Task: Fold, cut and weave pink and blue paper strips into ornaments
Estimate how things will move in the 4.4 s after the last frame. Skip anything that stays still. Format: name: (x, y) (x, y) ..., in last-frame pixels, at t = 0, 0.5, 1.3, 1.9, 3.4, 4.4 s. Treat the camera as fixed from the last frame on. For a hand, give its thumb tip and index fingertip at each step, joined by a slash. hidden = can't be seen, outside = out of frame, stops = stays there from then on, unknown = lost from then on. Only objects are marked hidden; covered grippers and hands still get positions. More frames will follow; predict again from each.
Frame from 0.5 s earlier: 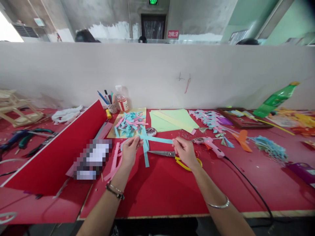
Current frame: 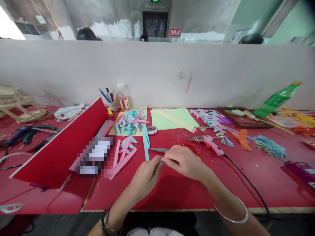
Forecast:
light blue paper strip: (161, 162) (149, 168) (138, 172) (138, 168) stops
light blue paper strip: (147, 136) (147, 136) (146, 135) (154, 140) (159, 165) (165, 167)
left hand: (163, 164)/(164, 171) (142, 182)/(139, 194) (143, 177)/(143, 162) (144, 167)/(142, 152) (162, 163)/(167, 172) (163, 167)/(161, 178)
right hand: (163, 159)/(169, 167) (161, 149)/(166, 157) (147, 153)/(143, 145) (161, 138)/(156, 138) (166, 141)/(165, 146) (166, 160)/(177, 163)

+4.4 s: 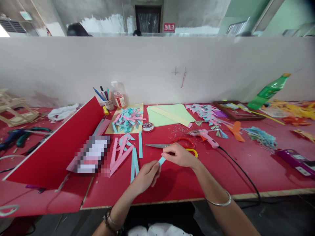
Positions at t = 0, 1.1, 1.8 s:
light blue paper strip: (161, 161) (150, 177) (151, 172)
left hand: (160, 162)/(159, 172) (149, 171)/(155, 166) (149, 173)/(154, 162)
right hand: (163, 154)/(173, 157) (148, 153)/(149, 155) (172, 145)/(168, 147)

